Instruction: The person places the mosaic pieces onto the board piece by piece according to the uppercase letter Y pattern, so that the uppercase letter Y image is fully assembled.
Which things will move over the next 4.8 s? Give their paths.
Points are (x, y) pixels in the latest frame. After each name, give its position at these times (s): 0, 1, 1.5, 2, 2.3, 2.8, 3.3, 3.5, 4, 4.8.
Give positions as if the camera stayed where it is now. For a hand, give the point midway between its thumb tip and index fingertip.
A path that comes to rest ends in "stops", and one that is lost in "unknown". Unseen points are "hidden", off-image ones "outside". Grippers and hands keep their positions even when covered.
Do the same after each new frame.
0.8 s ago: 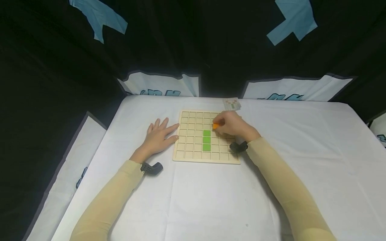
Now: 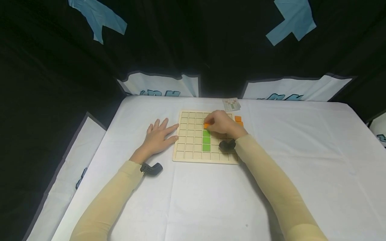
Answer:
right hand: (202, 125) (202, 124) (202, 125) (202, 126) (202, 126) (204, 125) (205, 124) (213, 123) (236, 121) (240, 127)

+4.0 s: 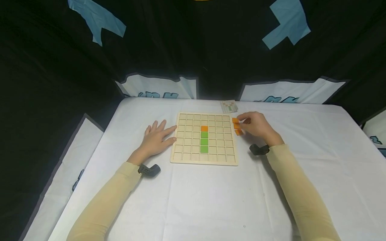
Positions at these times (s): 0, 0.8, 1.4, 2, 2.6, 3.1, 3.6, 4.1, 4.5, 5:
orange square mosaic tile: (239, 133) (239, 133) (239, 132) (238, 134) (238, 134) (238, 134) (238, 134) (238, 133) (231, 128) (218, 123)
right hand: (233, 122) (237, 129) (235, 131) (233, 133) (234, 134) (234, 134) (234, 134) (233, 132) (226, 128) (214, 123)

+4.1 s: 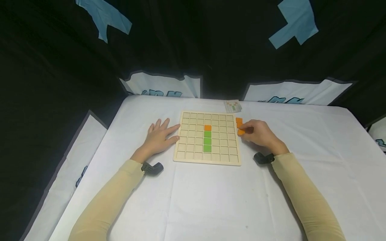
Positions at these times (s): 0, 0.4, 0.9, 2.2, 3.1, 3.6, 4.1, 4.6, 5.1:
orange square mosaic tile: (241, 133) (235, 128) (221, 122) (208, 122) stops
right hand: (236, 132) (230, 128) (217, 122) (203, 120) (203, 121) (204, 120) (211, 119) (228, 117) (237, 120)

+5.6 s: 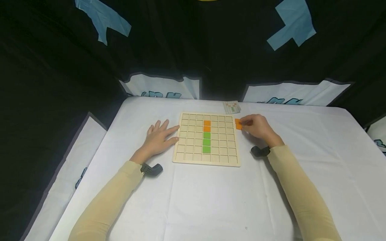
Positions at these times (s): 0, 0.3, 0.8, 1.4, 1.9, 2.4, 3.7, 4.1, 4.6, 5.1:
right hand: (237, 124) (237, 125) (236, 126) (236, 127) (234, 130) (234, 132) (235, 130) (235, 131) (220, 123) (202, 127)

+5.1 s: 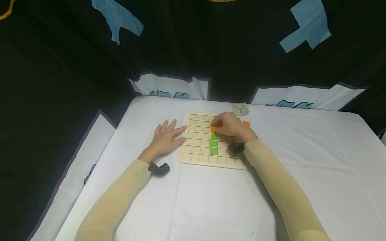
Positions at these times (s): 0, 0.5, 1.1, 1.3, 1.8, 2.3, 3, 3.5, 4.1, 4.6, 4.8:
orange square mosaic tile: (214, 131) (214, 131) (214, 130) (214, 130) (214, 130) (214, 130) (214, 129) (214, 129) (212, 128) (207, 128) (206, 128)
right hand: (209, 128) (209, 129) (208, 129) (208, 129) (207, 130) (207, 129) (208, 130) (207, 129) (207, 128) (201, 130) (200, 130)

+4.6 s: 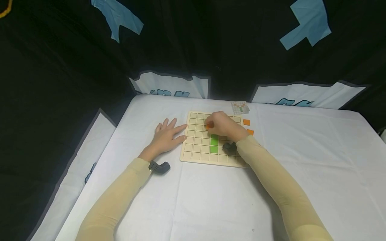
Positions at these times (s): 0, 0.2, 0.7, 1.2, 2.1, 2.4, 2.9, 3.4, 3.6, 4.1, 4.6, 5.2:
right hand: (201, 128) (200, 129) (201, 129) (201, 129) (207, 124) stops

